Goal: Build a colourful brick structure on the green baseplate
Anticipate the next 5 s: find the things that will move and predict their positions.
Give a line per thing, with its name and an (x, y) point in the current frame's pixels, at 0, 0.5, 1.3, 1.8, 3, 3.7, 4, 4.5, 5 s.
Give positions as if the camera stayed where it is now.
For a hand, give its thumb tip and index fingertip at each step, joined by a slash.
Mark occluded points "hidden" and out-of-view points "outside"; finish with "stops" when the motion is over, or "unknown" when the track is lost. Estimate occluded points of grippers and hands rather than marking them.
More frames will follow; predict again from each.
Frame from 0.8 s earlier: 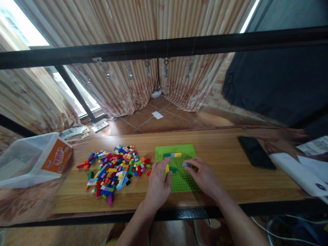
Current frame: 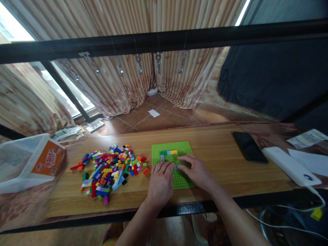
small orange brick: hidden hidden hidden hidden hidden hidden (140, 156) (166, 161) (160, 163)
left hand: (171, 175)/(177, 166) (173, 177)/(177, 167) (173, 181)/(177, 167) (166, 170)/(172, 156) (137, 164)/(142, 158) (134, 163)/(139, 156) (140, 160)/(143, 155) (169, 166)/(168, 161) (163, 164)/(162, 160)
right hand: (179, 165)/(176, 161) (178, 166)/(177, 166) (177, 166)/(176, 168) (184, 160)/(180, 161) (174, 171)/(172, 171) (173, 171)/(172, 170) (173, 168)/(172, 167) (167, 164)/(165, 160) (164, 164)/(161, 163)

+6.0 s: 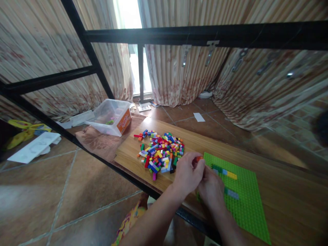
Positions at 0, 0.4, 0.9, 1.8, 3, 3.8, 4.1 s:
small orange brick: (198, 159) (200, 162) (208, 167) hidden hidden hidden hidden
left hand: (202, 161)/(204, 158) (200, 165)/(200, 161) (207, 167)/(210, 169) (185, 158)/(188, 157) (129, 132)/(131, 129) (177, 148)/(175, 141) (175, 154)/(178, 148)
right hand: (196, 172)/(193, 168) (205, 169)/(202, 161) (208, 171)/(204, 166) (209, 176)/(203, 175) (169, 151)/(168, 151) (184, 145)/(184, 144) (179, 146)/(179, 144)

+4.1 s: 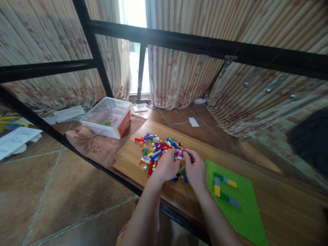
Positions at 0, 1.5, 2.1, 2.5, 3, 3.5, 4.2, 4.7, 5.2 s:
dark blue brick: hidden hidden hidden hidden hidden hidden (173, 143) (182, 147) (188, 150)
left hand: (180, 161)/(183, 155) (171, 161)/(173, 155) (178, 152)/(180, 150) (182, 150)/(183, 159) (176, 151)/(180, 158) (180, 157)/(181, 159) (175, 158)/(178, 156) (176, 149)/(177, 148) (189, 153)/(188, 155)
right hand: (185, 153)/(183, 151) (182, 153)/(178, 155) (183, 154)/(178, 152) (186, 147)/(181, 154) (188, 150)/(183, 157) (184, 153)/(184, 158) (174, 146)/(171, 143) (182, 145)/(179, 144) (186, 151)/(182, 149)

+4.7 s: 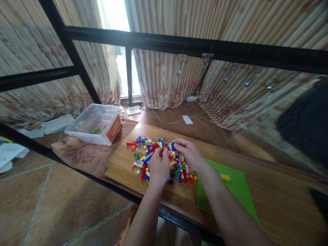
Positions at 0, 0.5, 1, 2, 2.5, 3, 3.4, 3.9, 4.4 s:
dark blue brick: (173, 147) (177, 150) (212, 167) (234, 184) (230, 183) (230, 184) (231, 185) (231, 187) (228, 182)
left hand: (167, 150)/(169, 149) (179, 152)/(179, 155) (168, 156)/(171, 156) unknown
right hand: (173, 145)/(171, 144) (176, 151)/(173, 149) (210, 164)/(207, 159) (236, 186)/(230, 178) (232, 182)/(228, 178) (228, 180)/(228, 177) (225, 180)/(228, 179) (225, 179)/(227, 181) (236, 176)/(232, 179)

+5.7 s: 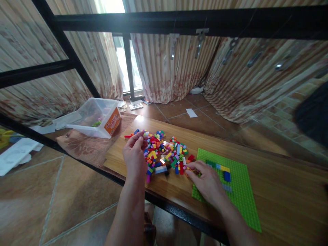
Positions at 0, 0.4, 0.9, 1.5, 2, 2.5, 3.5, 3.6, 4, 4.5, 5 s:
small purple brick: hidden hidden (190, 162) (239, 178) (229, 181) (228, 181) (230, 182) (231, 183) (231, 183) (230, 183) (228, 182)
left hand: (145, 136)/(144, 134) (146, 135)/(145, 133) (192, 157)/(190, 164) (187, 159)/(189, 164) (182, 159)/(183, 160) (182, 158)/(183, 159) (234, 194)/(234, 184) (233, 195)/(232, 182) (234, 200)/(230, 181) (232, 203)/(224, 179) (234, 204)/(221, 178)
right hand: (188, 170)/(185, 169) (178, 159)/(174, 154) (190, 164)/(186, 161) (238, 178)/(233, 173) (228, 183)/(223, 179) (226, 182)/(223, 179) (230, 178)/(227, 182) (230, 178)/(227, 182) (230, 179)/(228, 183) (231, 179)/(228, 183) (228, 179)/(227, 182)

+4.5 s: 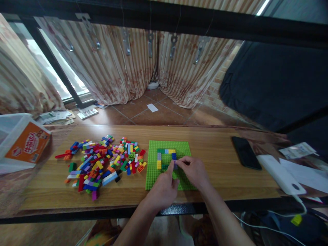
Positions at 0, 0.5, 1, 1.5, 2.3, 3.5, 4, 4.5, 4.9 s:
left hand: (178, 181)/(173, 162) (180, 181)/(172, 163) (178, 180)/(173, 163) (167, 175)/(167, 162) (164, 177)/(165, 171) (120, 163)/(129, 153) (116, 160)/(124, 152) (119, 159)/(126, 151) (118, 159)/(129, 153)
right hand: (176, 160)/(176, 165) (175, 161)/(176, 164) (174, 161)/(177, 165) (175, 156)/(179, 166) (175, 158)/(181, 169) (91, 207)/(93, 186) unknown

